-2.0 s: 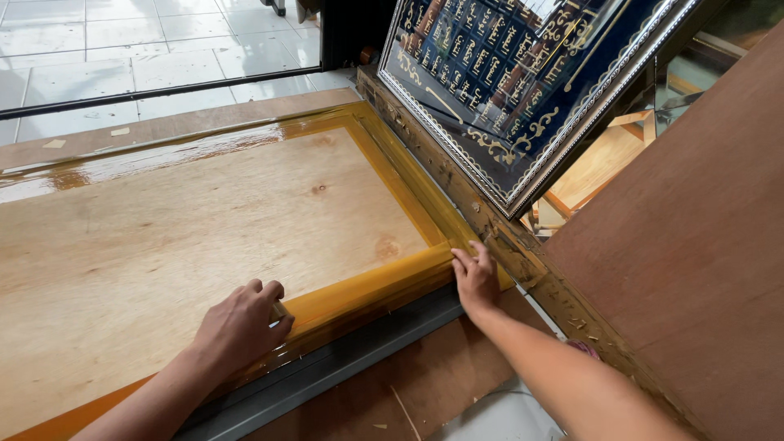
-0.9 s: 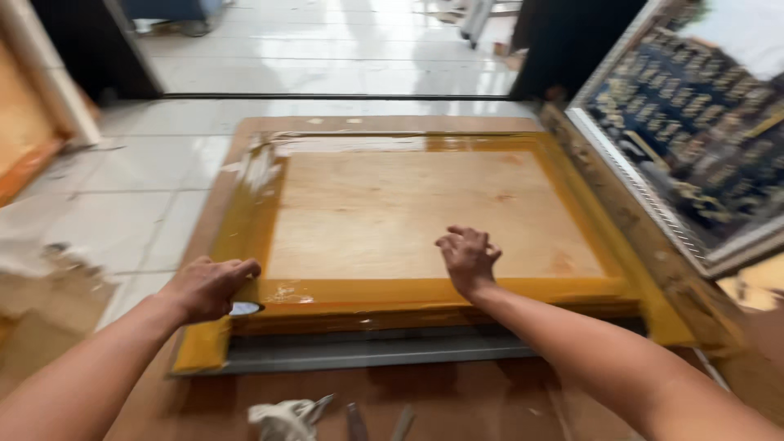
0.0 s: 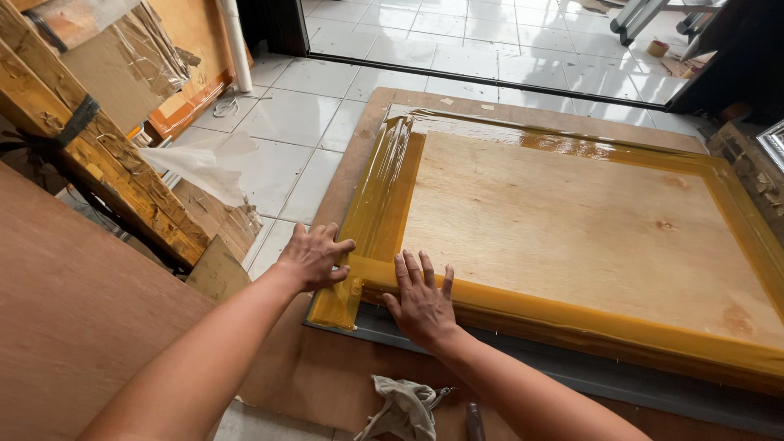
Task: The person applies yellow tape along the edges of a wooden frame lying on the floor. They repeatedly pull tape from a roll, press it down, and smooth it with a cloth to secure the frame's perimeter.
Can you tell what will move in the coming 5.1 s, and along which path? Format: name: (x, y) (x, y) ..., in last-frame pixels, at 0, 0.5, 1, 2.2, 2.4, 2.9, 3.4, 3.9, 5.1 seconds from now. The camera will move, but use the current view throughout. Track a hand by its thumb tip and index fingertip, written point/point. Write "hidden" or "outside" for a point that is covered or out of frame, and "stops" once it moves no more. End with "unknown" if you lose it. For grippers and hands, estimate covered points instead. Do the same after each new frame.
off-white cloth rag: (403, 409) (403, 409) (403, 409) (409, 268) (473, 295) (782, 360) outside outside (423, 278)
left hand: (347, 269)/(348, 248) (350, 269)/(356, 253) (366, 280)/(382, 263) (355, 307)/(371, 277) (425, 322)/(446, 285) (615, 372)/(633, 330) (649, 374)/(670, 332) (651, 376)/(666, 336) (361, 335)/(358, 287)
right hand: (385, 295)/(397, 259) (376, 303)/(390, 266) (447, 359)/(448, 323) (367, 303)/(374, 263) (447, 337)/(455, 289) (685, 355)/(732, 330) outside outside (367, 312)/(368, 271)

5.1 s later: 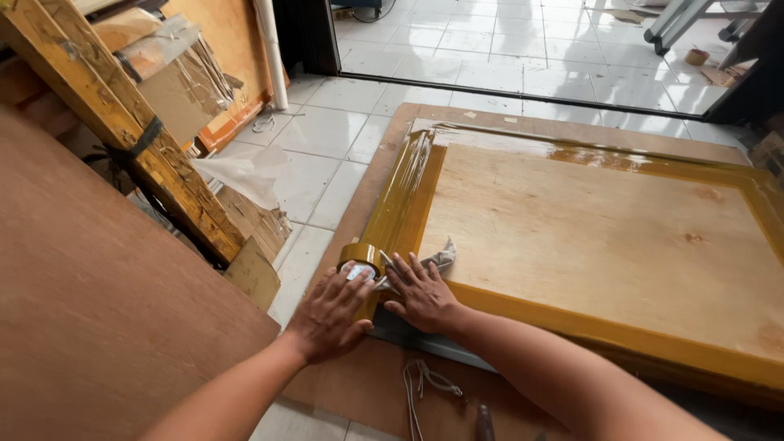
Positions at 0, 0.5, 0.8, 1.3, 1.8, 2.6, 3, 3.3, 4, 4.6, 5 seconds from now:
roll of yellow-brown packing tape: (360, 262) (360, 262) (360, 262) (360, 262) (365, 260) (358, 252) (326, 230) (290, 251) (298, 253) (396, 267) (516, 269)
off-white cloth rag: (425, 266) (565, 372) outside stops
metal cutter blade: outside outside outside (494, 386) (403, 264) (382, 265) (364, 279) (371, 287) (353, 272) (553, 284) (553, 284)
left hand: (375, 325)/(373, 281) (457, 408)/(467, 400) (495, 422)/(491, 421) (453, 311)/(451, 285) (382, 260)/(334, 242) (378, 249)/(347, 232) (341, 218)/(308, 218) (302, 234)/(267, 247) (313, 237)/(277, 249) (404, 275)/(378, 273) (528, 287)/(495, 277)
right hand: (382, 306)/(385, 269) (529, 406)/(532, 376) outside (499, 407)/(502, 396) (406, 264)/(415, 264) (380, 266)/(382, 278) (363, 283)/(369, 290) (381, 290)/(386, 285) (359, 272)/(372, 282) (503, 276)/(518, 268) (549, 256)/(538, 256)

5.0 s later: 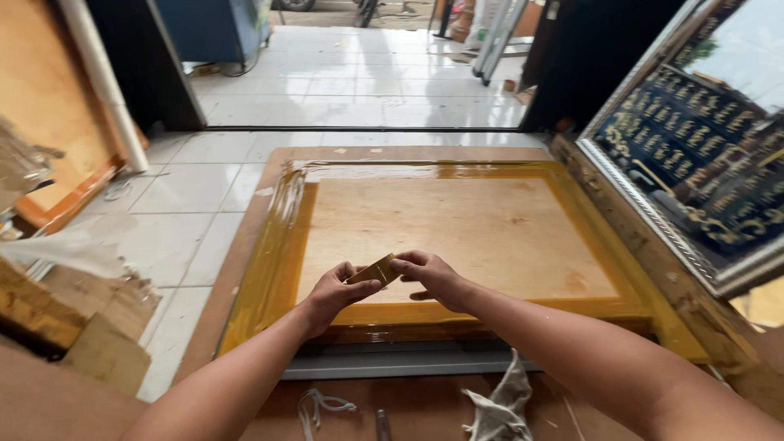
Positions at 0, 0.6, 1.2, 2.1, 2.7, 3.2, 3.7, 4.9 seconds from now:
roll of yellow-brown packing tape: (375, 273) (562, 254) (559, 336) (568, 332) (567, 335) (566, 335) (488, 332) (303, 335)
off-white cloth rag: (500, 408) (500, 408) (500, 408) (500, 408) (500, 408) (500, 408) (500, 408) (430, 411)
left hand: (383, 285)/(358, 284) (588, 276)/(550, 255) (540, 348)/(549, 318) (574, 344)/(567, 324) (571, 344)/(564, 325) (567, 345)/(563, 328) (472, 343)/(497, 316) (310, 346)/(308, 323)
right hand: (392, 255)/(392, 258) (565, 241)/(567, 246) (678, 328)/(679, 333) (671, 325)/(671, 334) (673, 325)/(672, 328) (667, 325)/(682, 323) (673, 324)/(670, 327) (410, 362)/(416, 381)

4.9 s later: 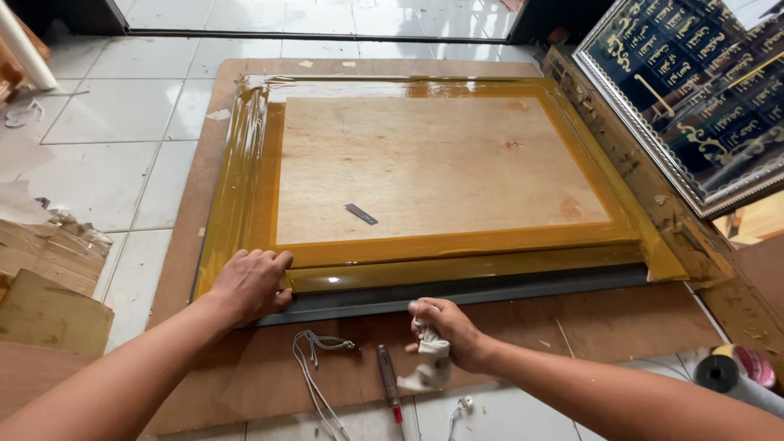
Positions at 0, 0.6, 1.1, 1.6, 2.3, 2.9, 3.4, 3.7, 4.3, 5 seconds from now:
roll of yellow-brown packing tape: (281, 282) (293, 285) (295, 281) (287, 281) (173, 290) (149, 305) (155, 300) (154, 299) (132, 296) (142, 313)
off-white cloth rag: (429, 353) (532, 260) (460, 281) (561, 260) (426, 276) (414, 275) (401, 281) (368, 280) (411, 277) (296, 291)
left hand: (289, 293)/(285, 268) (299, 295)/(290, 272) (300, 297)/(289, 270) (292, 294)/(285, 265) (195, 296)/(185, 274) (163, 283)/(161, 289) (177, 287)/(173, 282) (175, 281)/(188, 277) (174, 295)/(188, 289) (169, 295)/(184, 299)
right hand: (407, 306)/(413, 324) (533, 275)/(524, 256) (426, 289)/(436, 274) (545, 261)/(548, 258) (414, 280)/(411, 279) (401, 280)/(398, 279) (385, 287)/(382, 285) (349, 290)/(347, 284) (407, 284)/(398, 278) (279, 324)/(264, 297)

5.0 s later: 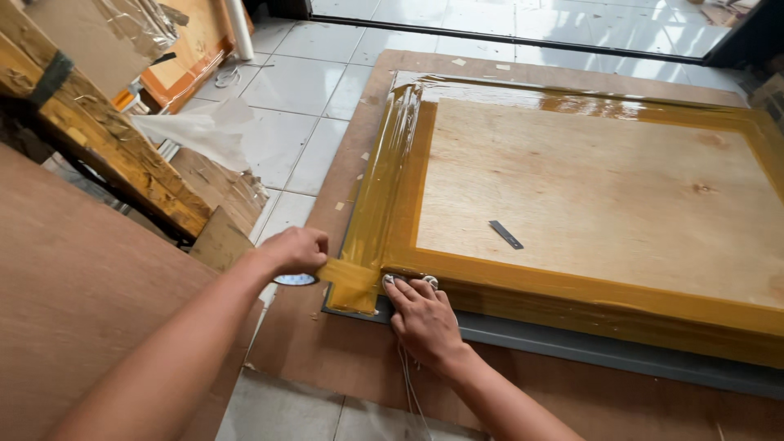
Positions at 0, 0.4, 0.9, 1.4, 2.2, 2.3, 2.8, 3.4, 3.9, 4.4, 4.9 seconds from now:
off-white cloth rag: (409, 284) (389, 279) (379, 271) (376, 300) (509, 312) (587, 323) (408, 286) (594, 318) (642, 326) (698, 385) outside
left hand: (314, 258)/(323, 265) (322, 255)/(324, 260) (320, 257)/(322, 259) (324, 253)/(317, 253) (415, 293)/(415, 258) (410, 283)/(415, 253) (346, 289)/(359, 282) (411, 316)/(412, 297) (546, 322)/(571, 297) (724, 356)/(735, 320) (737, 351)/(740, 315)
right hand: (396, 314)/(386, 283) (375, 313)/(362, 279) (366, 290)/(354, 269) (340, 309)/(323, 286) (510, 321)/(503, 304) (579, 327)/(574, 316) (405, 308)/(388, 287) (574, 315)/(576, 320) (610, 328)/(604, 320) (658, 337)/(662, 341) outside

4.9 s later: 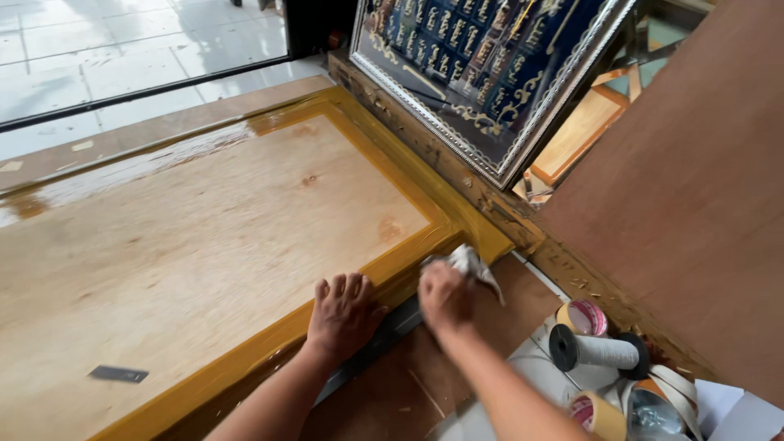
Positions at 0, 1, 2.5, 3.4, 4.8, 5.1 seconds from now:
off-white cloth rag: (466, 265) (493, 243) (360, 382) stops
metal cutter blade: (119, 374) (119, 374) (125, 384) outside outside (255, 360)
left hand: (383, 312)/(367, 283) (389, 311)/(382, 272) outside outside outside outside
right hand: (424, 275)/(419, 276) (459, 255)/(464, 243) (113, 407)/(128, 394) outside outside (259, 365)/(255, 354)

